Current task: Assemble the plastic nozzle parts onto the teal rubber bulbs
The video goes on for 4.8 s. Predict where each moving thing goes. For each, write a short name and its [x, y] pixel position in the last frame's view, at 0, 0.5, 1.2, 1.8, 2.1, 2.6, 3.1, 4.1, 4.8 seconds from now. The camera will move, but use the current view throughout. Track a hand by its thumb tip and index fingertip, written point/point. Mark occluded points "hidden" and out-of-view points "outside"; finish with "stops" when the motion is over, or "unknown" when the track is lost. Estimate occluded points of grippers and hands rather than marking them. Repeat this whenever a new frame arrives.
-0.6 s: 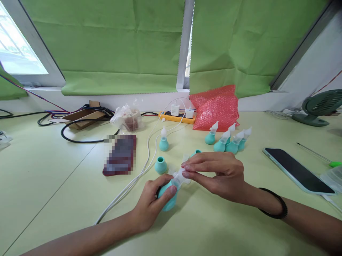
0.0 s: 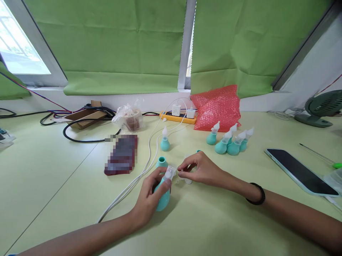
teal rubber bulb: [162, 196] [170, 199] [170, 203] [171, 203] [171, 204] [170, 202] [170, 203] [170, 203] [170, 196]
left hand: [171, 179]/[172, 178] [176, 182]/[174, 187] [178, 185]/[169, 190] [179, 186]/[170, 191] [179, 185]/[169, 190] [177, 184]/[170, 190] [179, 185]/[169, 190] [177, 183]/[169, 191] [176, 185]/[171, 185]
right hand: [180, 174]/[177, 174] [180, 180]/[176, 176] [184, 179]/[181, 184] [182, 181]/[184, 185] [186, 172]/[186, 173] [180, 181]/[179, 182] [181, 181]/[178, 182] [181, 181]/[179, 182] [191, 170]/[191, 176]

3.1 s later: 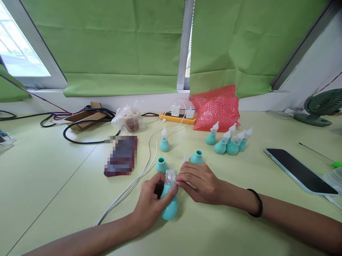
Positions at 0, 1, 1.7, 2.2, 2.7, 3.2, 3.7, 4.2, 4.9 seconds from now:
teal rubber bulb: [169, 203] [169, 203] [169, 197] [167, 192] [173, 209] [177, 213] [175, 189] [177, 188] [219, 152]
clear plastic nozzle connector: [170, 177] [170, 177] [171, 175] [178, 181] [190, 201] [189, 171] [188, 166] hidden hidden
left hand: [177, 186]/[168, 191] [176, 184]/[168, 191] [175, 185]/[170, 186] [180, 191]/[175, 186] [185, 212]/[184, 211] [188, 223]/[188, 208] [179, 191]/[182, 181] [180, 193]/[177, 171] [173, 195]/[179, 178]
right hand: [179, 182]/[177, 183] [179, 182]/[178, 183] [190, 171]/[190, 177] [182, 166]/[183, 171] [179, 199]/[194, 206] [182, 170]/[198, 178] [185, 171]/[192, 169] [180, 194]/[178, 180] [217, 148]/[220, 147]

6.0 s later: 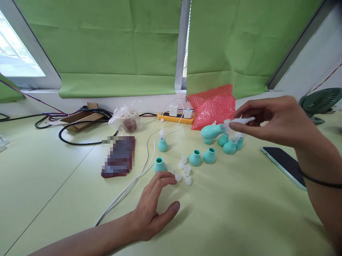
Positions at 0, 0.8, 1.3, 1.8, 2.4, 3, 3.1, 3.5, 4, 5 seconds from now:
teal rubber bulb: [212, 132] [163, 187] [162, 200] [165, 203] [167, 209] [168, 214] [168, 214] [168, 208] [169, 207] [170, 205]
white pointed nozzle tip: [243, 121] [186, 163] [178, 168] [173, 164] [168, 158] stops
clear plastic nozzle connector: [227, 126] [171, 173] [169, 178] [165, 176] [164, 182] [165, 184] [165, 184] [162, 181] [164, 181] [179, 188]
left hand: [173, 202]/[178, 185] [172, 186]/[170, 192] [172, 186]/[169, 188] [170, 185]/[170, 189] [174, 191]/[172, 190] [177, 194]/[175, 195] [176, 193]/[175, 193] [175, 189]/[171, 192] [176, 189]/[172, 190] [182, 199]/[178, 201]
right hand: [230, 130]/[235, 127] [183, 168]/[192, 169] [178, 173]/[176, 167] [176, 180]/[172, 175] [173, 187]/[170, 186] [174, 188]/[170, 186] [173, 187]/[169, 186] [171, 185]/[169, 185] [174, 183]/[172, 186] [170, 192]/[176, 187]

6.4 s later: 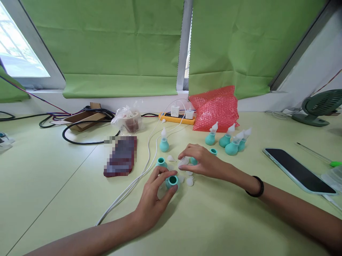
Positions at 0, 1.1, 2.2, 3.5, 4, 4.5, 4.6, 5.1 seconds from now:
teal rubber bulb: [172, 183] [177, 185] [206, 145] stops
teal rubber bulb: [210, 139] [210, 139] [210, 139] [176, 183] [178, 185] [169, 177] [167, 178] [167, 180]
white pointed nozzle tip: [215, 127] [215, 127] [215, 127] [204, 193] [196, 176] [196, 151] [192, 151] hidden
clear plastic nozzle connector: [213, 132] [213, 132] [213, 132] [189, 186] [189, 179] [179, 169] [173, 167] [173, 167]
left hand: [175, 185]/[179, 175] [174, 187]/[172, 184] [173, 192]/[178, 190] [175, 191]/[178, 173] [178, 191]/[185, 178] [174, 181]/[172, 172] [172, 180]/[168, 171] [175, 182]/[175, 171]
right hand: [180, 168]/[179, 161] [181, 191]/[176, 180] [212, 124]/[216, 107] [188, 199]/[192, 195] [194, 163]/[196, 176] [185, 152]/[188, 157] [184, 156]/[187, 154] [182, 165]/[179, 156]

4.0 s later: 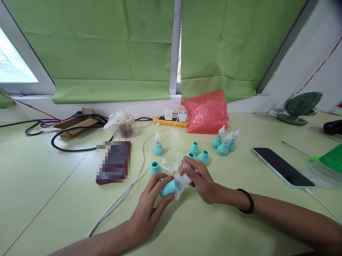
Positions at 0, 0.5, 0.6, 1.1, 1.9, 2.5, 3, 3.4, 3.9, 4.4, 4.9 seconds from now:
teal rubber bulb: [169, 188] [161, 181] [159, 182] [160, 184] [155, 185] [156, 186] [155, 185] [158, 187] [159, 191] [159, 190] [157, 187]
white pointed nozzle tip: [186, 178] [186, 154] [183, 154] hidden hidden [172, 155] stops
clear plastic nozzle connector: [180, 182] [171, 173] [166, 171] [165, 171] [168, 172] stops
left hand: [170, 194]/[176, 181] [166, 185]/[164, 175] [165, 183]/[161, 175] [167, 186]/[168, 174] [163, 183]/[159, 177] [163, 183]/[160, 179] [162, 183]/[160, 178] [161, 185]/[162, 179] [162, 187]/[166, 183] [161, 186]/[164, 182] [160, 184]/[160, 180]
right hand: [184, 165]/[186, 178] [176, 156]/[180, 160] [175, 159]/[178, 157] [173, 168]/[171, 160] [173, 173]/[168, 172] [173, 174]/[172, 177] [173, 175]/[168, 172] [177, 172]/[176, 177] [177, 175]/[181, 180] [176, 176]/[180, 181] [176, 175]/[175, 180]

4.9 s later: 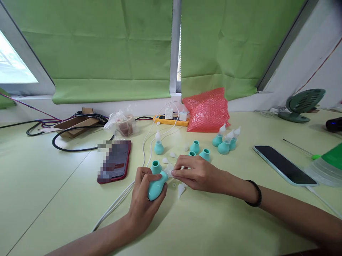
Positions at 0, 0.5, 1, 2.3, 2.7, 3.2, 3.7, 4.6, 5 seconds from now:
clear plastic nozzle connector: [169, 171] [169, 171] [169, 171] [170, 172] [171, 171] [171, 170] [171, 171] [170, 176] [173, 180]
right hand: [176, 174]/[176, 179] [174, 174]/[172, 174] [176, 173]/[174, 176] [177, 173]/[175, 176] [179, 177]/[187, 183] [178, 175]/[186, 180] [178, 174]/[180, 176] [174, 176]/[168, 174] [177, 181]/[175, 182]

